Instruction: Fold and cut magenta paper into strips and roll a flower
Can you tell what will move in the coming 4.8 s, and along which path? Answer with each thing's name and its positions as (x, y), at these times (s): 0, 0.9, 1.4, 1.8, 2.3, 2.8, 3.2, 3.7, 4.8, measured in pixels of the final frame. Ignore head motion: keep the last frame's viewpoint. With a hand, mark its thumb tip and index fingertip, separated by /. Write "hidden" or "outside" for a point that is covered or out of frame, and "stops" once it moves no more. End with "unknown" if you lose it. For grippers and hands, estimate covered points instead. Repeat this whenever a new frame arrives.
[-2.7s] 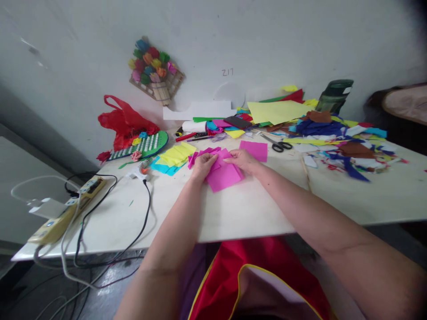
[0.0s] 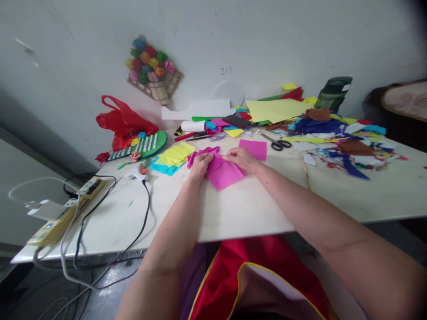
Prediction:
right hand: (222, 158)/(227, 162) (224, 157)/(219, 156) (223, 160)/(223, 160) (222, 162)/(223, 161) (221, 156)/(225, 160) (222, 159)/(227, 163) stops

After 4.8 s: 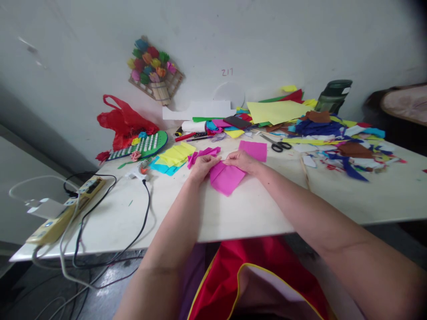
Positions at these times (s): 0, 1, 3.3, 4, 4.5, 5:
magenta paper sheet: (227, 178) (229, 176) (223, 165) stops
left hand: (220, 158)/(216, 164) (224, 162)/(221, 165) (216, 155)/(214, 162) (214, 157)/(215, 159) (211, 156)/(214, 157) (210, 155)/(212, 157)
right hand: (222, 162)/(227, 166) (224, 160)/(226, 162) (224, 159)/(225, 158) (225, 159)/(228, 159) (225, 156)/(222, 154) (225, 156)/(221, 153)

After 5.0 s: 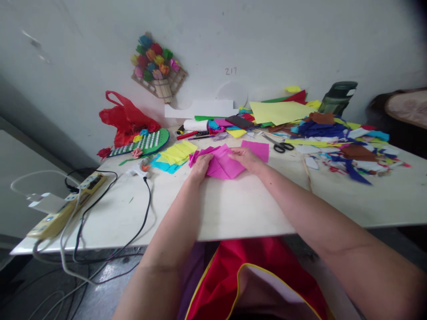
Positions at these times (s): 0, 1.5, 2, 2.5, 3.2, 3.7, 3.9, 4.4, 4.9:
magenta paper sheet: (223, 164) (223, 168) (222, 169) (226, 170) (228, 172) stops
right hand: (227, 155)/(223, 152) (228, 161)/(222, 161) (227, 163)/(221, 162) (228, 156)/(224, 160) (225, 159)/(234, 163) (225, 158)/(229, 163) stops

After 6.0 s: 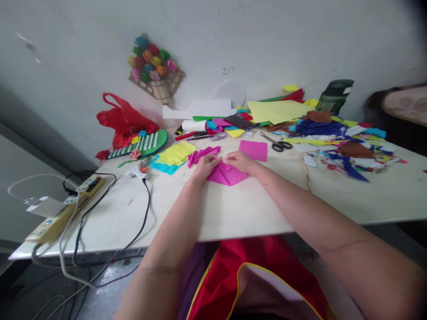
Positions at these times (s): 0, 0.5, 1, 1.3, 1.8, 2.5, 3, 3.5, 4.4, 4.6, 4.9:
magenta paper sheet: (226, 174) (224, 169) (224, 166) (225, 168) (227, 170) (221, 153) (225, 154) (223, 157) (225, 162) stops
left hand: (223, 157)/(218, 162) (216, 152)/(214, 160) (215, 152)/(217, 154) (219, 157)/(218, 157) (223, 161)/(220, 163) (213, 150)/(212, 153) (222, 158)/(217, 161) (222, 158)/(222, 157) (216, 152)/(216, 159) (219, 154)/(216, 162) (220, 157)/(217, 161)
right hand: (223, 161)/(227, 166) (223, 155)/(232, 161) (226, 153)/(234, 159) (226, 153)/(233, 159) (225, 155)/(232, 160) (223, 154)/(226, 158) (227, 151)/(232, 154) (228, 149)/(229, 146) (226, 157)/(228, 158) stops

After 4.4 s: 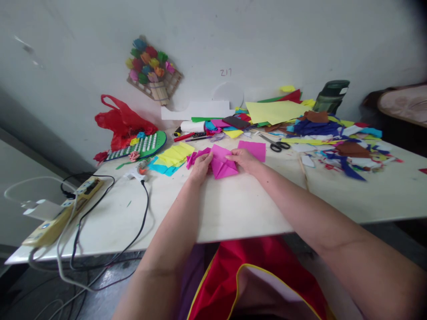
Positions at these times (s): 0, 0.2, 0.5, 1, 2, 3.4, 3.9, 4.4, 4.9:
left hand: (215, 153)/(214, 160) (217, 155)/(215, 163) (218, 158)/(215, 162) (216, 160)/(216, 158) (214, 160)/(217, 156) (220, 163)/(217, 153) unknown

